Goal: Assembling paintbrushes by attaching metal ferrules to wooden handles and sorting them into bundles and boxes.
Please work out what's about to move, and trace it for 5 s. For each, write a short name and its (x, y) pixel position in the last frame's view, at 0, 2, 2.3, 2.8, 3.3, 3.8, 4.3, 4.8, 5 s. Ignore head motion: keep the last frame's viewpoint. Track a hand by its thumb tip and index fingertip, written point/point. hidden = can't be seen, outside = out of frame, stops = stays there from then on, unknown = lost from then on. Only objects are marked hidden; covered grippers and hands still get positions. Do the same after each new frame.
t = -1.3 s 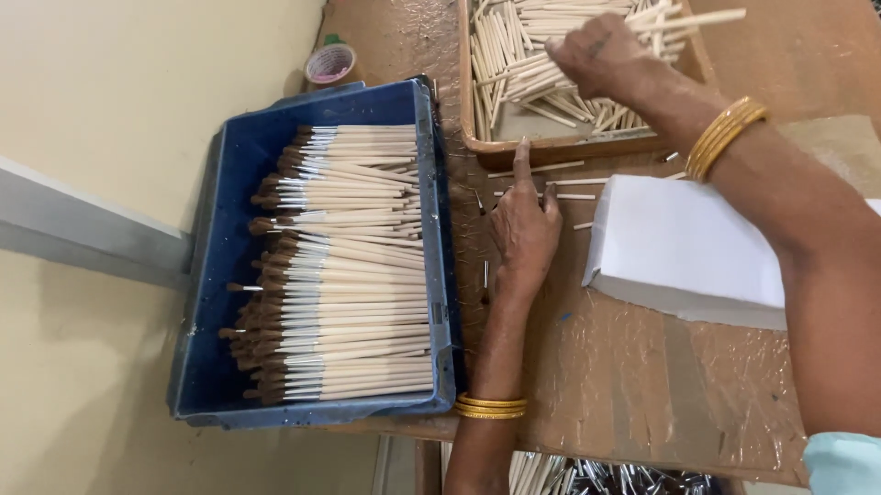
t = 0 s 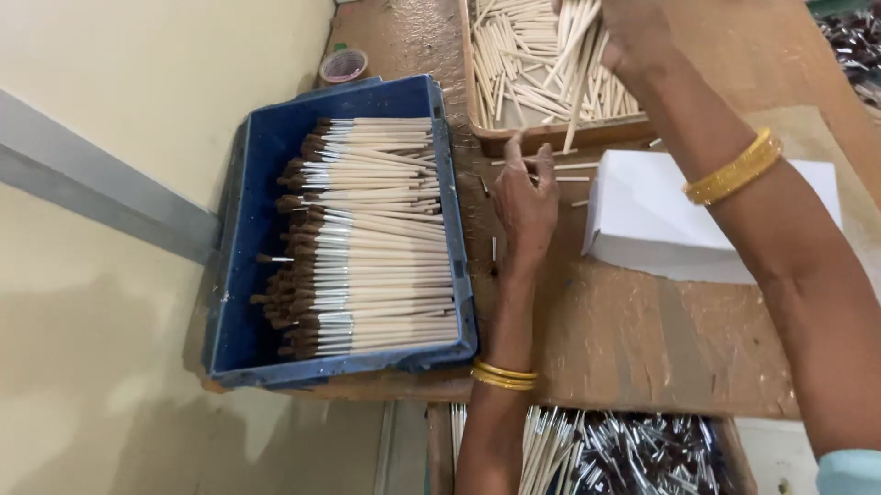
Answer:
bundle of wooden brush handles: (585, 39) (589, 270) (582, 282) (579, 283) (567, 288) (545, 287) (549, 282) (543, 297) (559, 290)
right hand: outside (563, 305)/(570, 287) (566, 323)/(567, 305) (558, 314)/(570, 276) (557, 321)/(564, 272) (540, 345)/(546, 282) (587, 274)/(556, 274) (599, 283)/(573, 262) (587, 278)/(564, 268)

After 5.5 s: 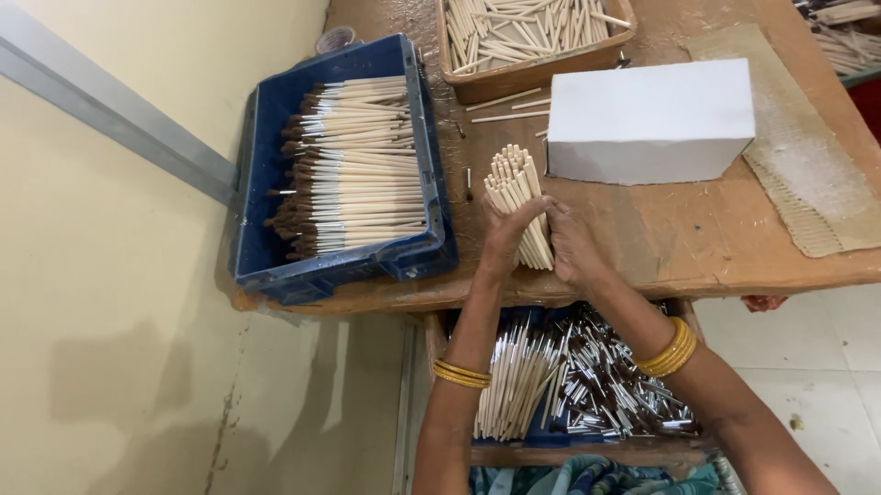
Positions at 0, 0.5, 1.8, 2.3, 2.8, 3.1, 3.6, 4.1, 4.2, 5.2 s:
bundle of wooden brush handles: (520, 206) (523, 205) (494, 211) (481, 240) (473, 245) (471, 246) (470, 245) (471, 243) (469, 244) (517, 282)
left hand: (545, 201)/(542, 187) (548, 201)/(544, 183) (520, 217)/(503, 204) (508, 243)/(489, 230) (503, 251)/(486, 232) (500, 249)/(485, 232) (500, 249)/(483, 229) (502, 247)/(487, 228) (501, 248)/(484, 228) (547, 295)/(541, 267)
right hand: (548, 196)/(528, 195) (543, 196)/(521, 198) (705, 105)/(693, 82) (828, 44)/(827, 29) (820, 69)/(810, 60) (805, 60)/(814, 46) (802, 59)/(807, 52) (806, 43)/(812, 33) (818, 32)/(824, 26) (739, 85)/(717, 93)

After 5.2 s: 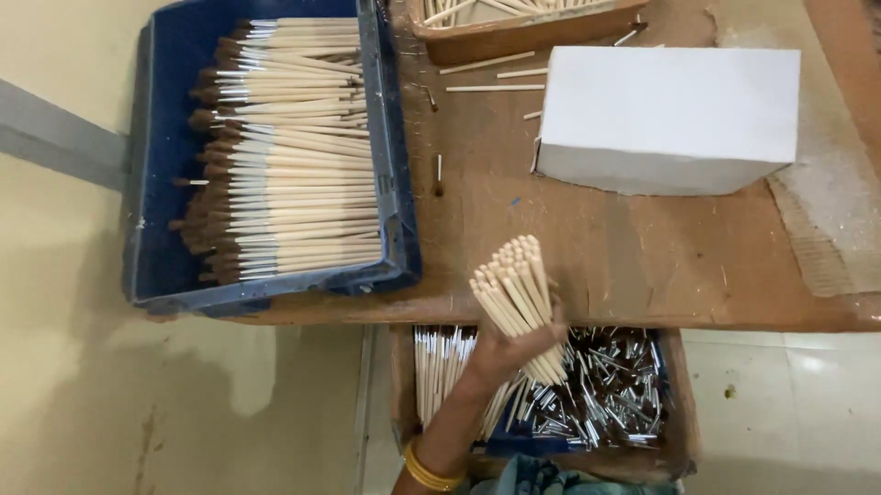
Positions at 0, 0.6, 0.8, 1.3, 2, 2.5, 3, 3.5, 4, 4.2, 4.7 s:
bundle of wooden brush handles: (520, 305) outside outside (478, 385) (509, 386) (498, 386) stops
left hand: (556, 326)/(551, 289) outside outside (498, 394)/(495, 368) (532, 401)/(527, 375) (521, 399)/(513, 370) (518, 401)/(512, 372) (522, 399)/(521, 375) (514, 391)/(511, 370) stops
right hand: (845, 81)/(804, 84) outside outside (593, 477)/(548, 447) (538, 384)/(532, 375) (549, 376)/(543, 373) (550, 408)/(537, 405) (544, 370)/(535, 368) (546, 427)/(516, 405) stops

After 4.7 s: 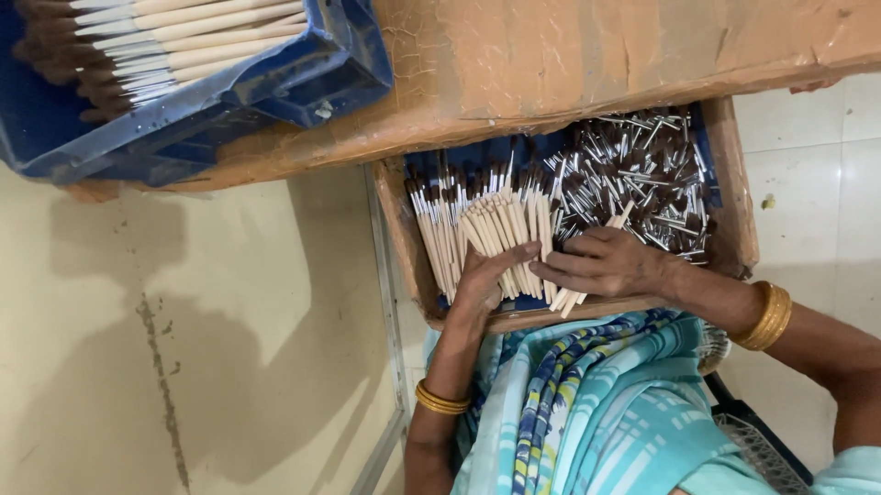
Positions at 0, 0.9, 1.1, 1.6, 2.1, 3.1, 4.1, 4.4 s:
bundle of wooden brush handles: (508, 243) (520, 246) (518, 248) (513, 252) (518, 252) (516, 250) (529, 256) (526, 257)
left hand: (526, 248)/(527, 230) (549, 254)/(541, 231) (547, 253)/(538, 224) (537, 252)/(529, 231) (549, 258)/(541, 233) (538, 254)/(533, 233) (559, 264)/(552, 244) (551, 262)/(543, 240)
right hand: (571, 276)/(537, 262) (566, 213)/(558, 218) (555, 227)/(554, 229) (576, 309)/(540, 277) (558, 245)/(569, 228) (576, 294)/(552, 276) (552, 250)/(555, 233) (556, 247)/(563, 228)

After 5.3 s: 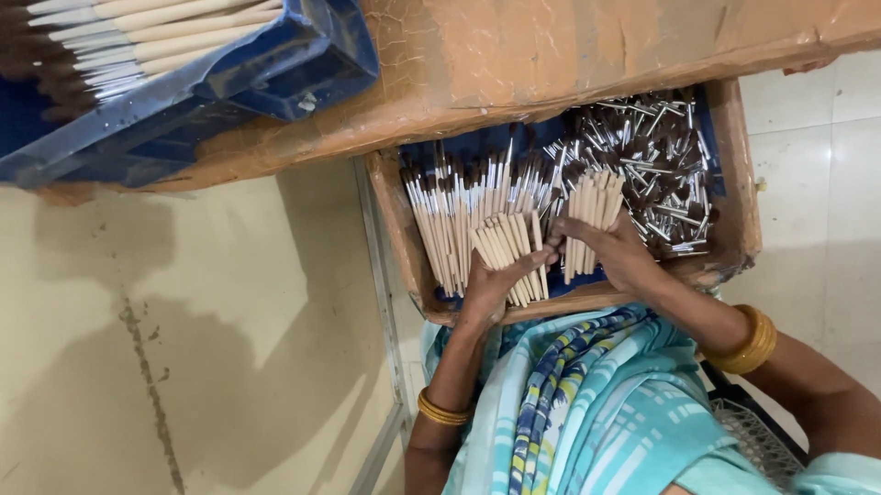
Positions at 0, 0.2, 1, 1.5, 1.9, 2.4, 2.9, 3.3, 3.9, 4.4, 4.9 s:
bundle of wooden brush handles: (515, 253) (521, 251) (521, 268) (519, 253) (520, 253) (544, 239) (541, 243) (546, 261) (551, 258) (547, 240) (539, 250)
left hand: (542, 255)/(539, 231) (549, 253)/(544, 236) (529, 252)/(524, 237) (542, 259)/(536, 235) (542, 259)/(537, 236) (541, 263)/(537, 239) (536, 267)/(535, 234) (523, 269)/(536, 233) (536, 273)/(534, 221) (536, 270)/(536, 240) (528, 278)/(533, 228)
right hand: (563, 226)/(562, 218) (548, 240)/(553, 221) (565, 289)/(546, 268) (570, 224)/(571, 209) (566, 245)/(573, 222) (545, 240)/(552, 214) (541, 251)/(548, 232) (572, 281)/(566, 251) (558, 279)/(552, 248) (546, 259)/(549, 231) (536, 270)/(534, 235)

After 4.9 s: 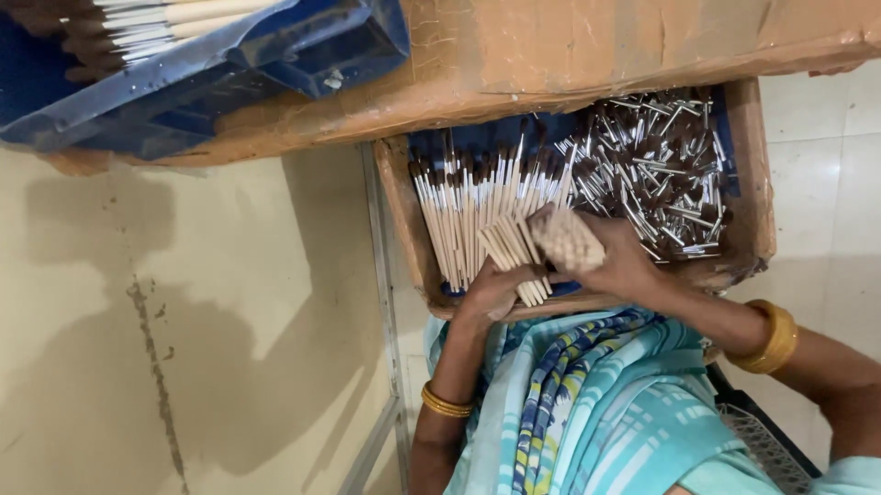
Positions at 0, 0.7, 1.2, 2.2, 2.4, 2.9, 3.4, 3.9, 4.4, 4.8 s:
bundle of wooden brush handles: (553, 246) (598, 237) (588, 267) (577, 288) (577, 237) (562, 300) (548, 278) outside outside outside
left hand: (541, 274)/(548, 224) (526, 267)/(546, 228) (544, 265)/(552, 216) (545, 271)/(565, 225) (542, 272)/(555, 225) (548, 273)/(563, 228) (532, 227)/(568, 213) (787, 72)/outside (746, 39)/outside outside
right hand: (550, 266)/(550, 230) (582, 271)/(584, 240) (565, 273)/(563, 241) (575, 290)/(561, 259) (560, 260)/(563, 230) (574, 292)/(543, 268) (540, 293)/(549, 243) (615, 56)/outside (627, 101)/outside (600, 86)/outside

